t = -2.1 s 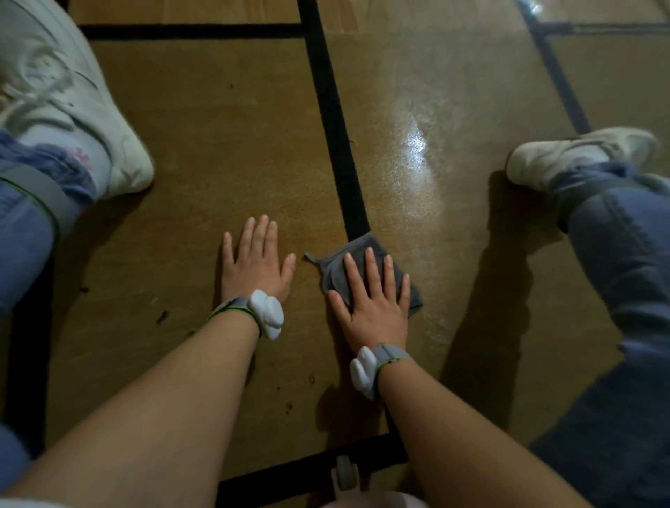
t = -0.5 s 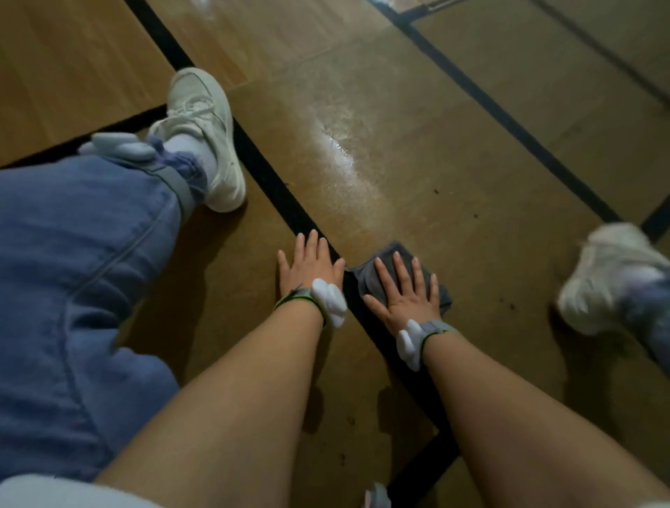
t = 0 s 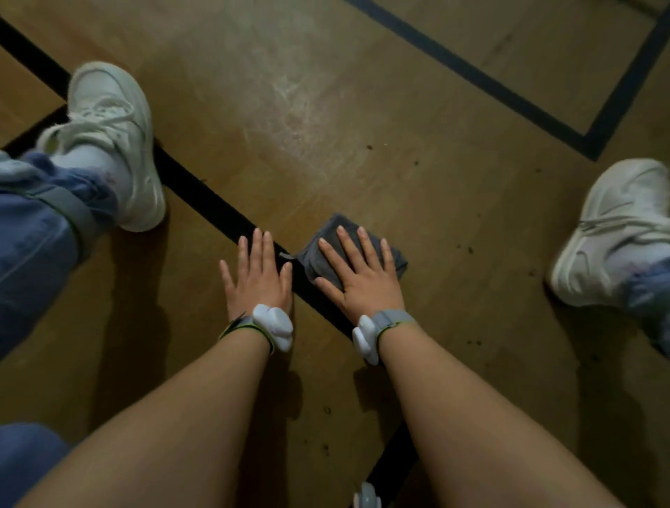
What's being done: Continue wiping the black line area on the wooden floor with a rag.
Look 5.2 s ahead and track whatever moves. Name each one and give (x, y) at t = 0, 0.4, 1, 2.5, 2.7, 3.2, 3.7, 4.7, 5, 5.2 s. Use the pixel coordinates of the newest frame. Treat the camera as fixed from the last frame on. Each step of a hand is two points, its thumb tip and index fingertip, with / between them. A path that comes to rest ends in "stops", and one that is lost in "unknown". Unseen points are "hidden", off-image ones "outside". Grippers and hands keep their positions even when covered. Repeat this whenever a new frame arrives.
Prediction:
gray cleaning rag: (351, 258) (359, 304) (453, 395) (366, 443) (343, 449) (345, 442) outside outside outside outside
left hand: (284, 260)/(263, 230) (280, 269)/(263, 237) (303, 323)/(294, 279) (288, 373)/(290, 325) (285, 380)/(286, 332) (284, 382)/(285, 333) (286, 379)/(287, 331) (241, 465)/(245, 407) (242, 474)/(243, 413) (244, 469)/(247, 409)
right hand: (321, 276)/(327, 235) (319, 314)/(338, 276) (415, 377)/(456, 356) (328, 422)/(374, 402) (298, 438)/(345, 402) (301, 425)/(344, 394) outside outside outside outside

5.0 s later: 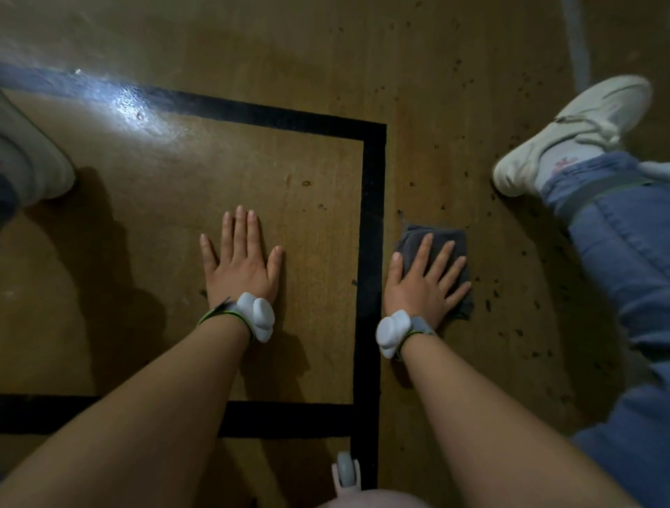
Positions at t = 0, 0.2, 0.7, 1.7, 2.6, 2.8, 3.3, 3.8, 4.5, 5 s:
gray cleaning rag: (432, 271) (370, 272) (372, 272) (431, 307) (420, 329) (422, 329) (422, 327) (348, 365) (425, 380) (359, 381)
left hand: (275, 245)/(248, 210) (275, 245)/(249, 211) (279, 244)/(251, 210) (275, 292)/(256, 253) (272, 301)/(255, 263) (272, 312)/(254, 272) (268, 352)/(247, 310) stops
right hand: (398, 256)/(431, 236) (334, 273)/(362, 240) (331, 273)/(360, 238) (395, 302)/(418, 271) (385, 333)/(404, 295) (386, 330)/(407, 295) (385, 329)/(406, 294) (312, 381)/(328, 337) (388, 368)/(419, 337) (319, 389)/(344, 349)

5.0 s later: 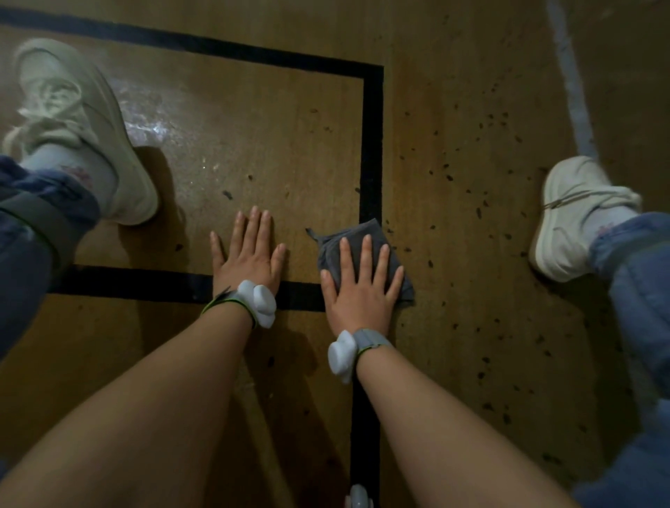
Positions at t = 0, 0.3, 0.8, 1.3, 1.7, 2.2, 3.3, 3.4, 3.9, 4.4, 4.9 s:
gray cleaning rag: (363, 265) (365, 266) (446, 292) (351, 290) (415, 308) (330, 329) (438, 358) (423, 365) (321, 408) (449, 420) (448, 420)
left hand: (279, 243)/(263, 210) (278, 243)/(263, 210) (260, 276)/(240, 240) (258, 276)/(238, 241) (258, 274)/(240, 240) (253, 269)/(239, 239) (250, 349)/(231, 309) (250, 350)/(232, 310) (244, 370)/(231, 327) (243, 420)/(222, 375) (245, 421)/(223, 374)
right hand: (328, 272)/(350, 239) (331, 273)/(352, 239) (412, 277)/(439, 256) (314, 296)/(336, 262) (383, 302)/(407, 273) (291, 335)/(316, 296) (400, 350)/(426, 318) (387, 358)/(415, 326) (281, 428)/(297, 381) (408, 415)/(434, 376) (408, 412)/(435, 376)

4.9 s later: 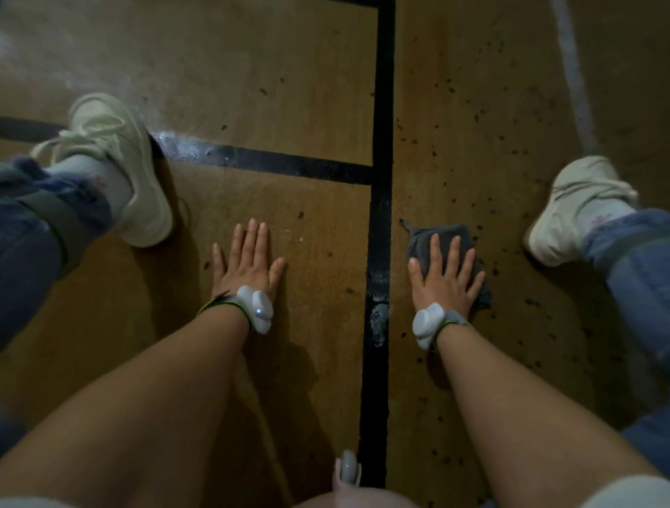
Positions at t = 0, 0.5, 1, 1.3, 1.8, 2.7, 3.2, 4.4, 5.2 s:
gray cleaning rag: (447, 268) (339, 298) (450, 320) (436, 326) (346, 345) (438, 353) (381, 371) (350, 447) (455, 459)
left hand: (280, 258)/(261, 223) (273, 258)/(262, 224) (274, 322)/(257, 284) (273, 320)/(258, 283) (272, 317)/(259, 280) (276, 320)/(260, 283) (272, 360)/(256, 320) (274, 397)/(258, 356) (262, 473)/(239, 429)
right hand: (413, 262)/(437, 238) (305, 310)/(319, 272) (417, 313)/(439, 285) (401, 314)/(427, 289) (312, 364)/(322, 322) (403, 344)/(426, 316) (353, 374)/(365, 337) (320, 462)/(332, 415) (426, 447)/(449, 411)

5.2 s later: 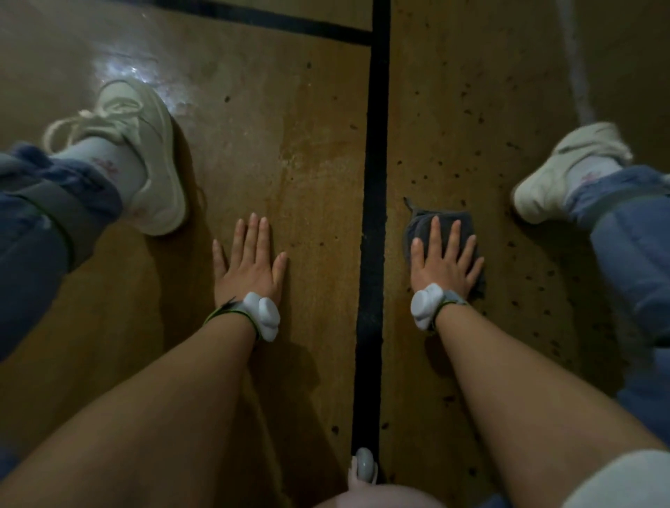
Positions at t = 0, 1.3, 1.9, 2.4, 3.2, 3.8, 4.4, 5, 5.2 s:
gray cleaning rag: (443, 253) (450, 308) (339, 333) (330, 338) (350, 342) (359, 360) (361, 400) (391, 421) (428, 420)
left hand: (280, 250)/(260, 217) (274, 299)/(255, 260) (271, 294)/(256, 257) (271, 297)/(253, 259) (256, 329)/(241, 291) (261, 330)/(241, 292) (254, 370)/(234, 330) (237, 392)/(220, 350) (237, 391)/(219, 349)
right hand: (418, 243)/(438, 220) (424, 301)/(445, 274) (310, 347)/(321, 305) (348, 335)/(362, 331) (351, 333)/(359, 293) (328, 365)/(344, 321) (330, 397)/(356, 358) (361, 425)/(383, 379) (400, 420)/(428, 383)

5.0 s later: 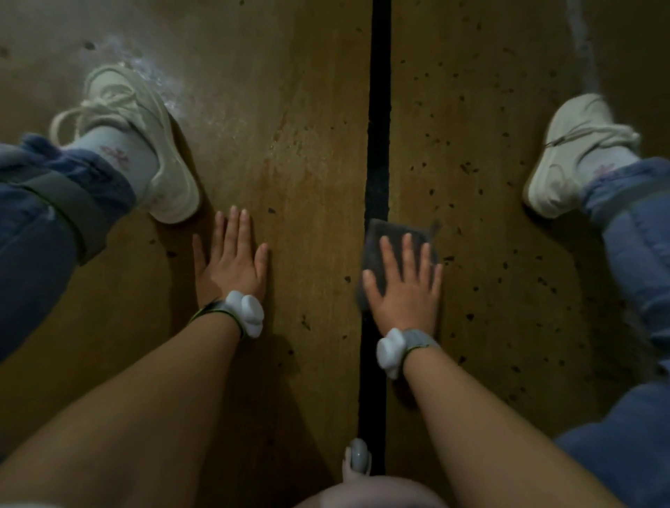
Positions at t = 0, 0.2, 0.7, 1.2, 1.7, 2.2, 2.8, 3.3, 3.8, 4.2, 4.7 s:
gray cleaning rag: (398, 269) (431, 274) (418, 278) (345, 311) (426, 320) (425, 319) (346, 358) (438, 358) (329, 409) (431, 404) (431, 402)
left hand: (260, 242)/(243, 209) (260, 241)/(242, 208) (260, 241)/(242, 208) (268, 277)/(246, 237) (280, 301)/(254, 260) (226, 307)/(239, 252) (267, 331)/(249, 289) (269, 338)/(247, 297) (267, 335)/(248, 295) (266, 388)/(243, 343) (260, 408)/(238, 366)
right hand: (371, 272)/(390, 237) (405, 274)/(431, 245) (392, 277)/(416, 248) (315, 315)/(332, 271) (395, 316)/(424, 285) (396, 316)/(424, 285) (310, 362)/(328, 319) (409, 357)/(434, 323) (294, 420)/(313, 370) (402, 405)/(430, 366) (398, 400)/(428, 363)

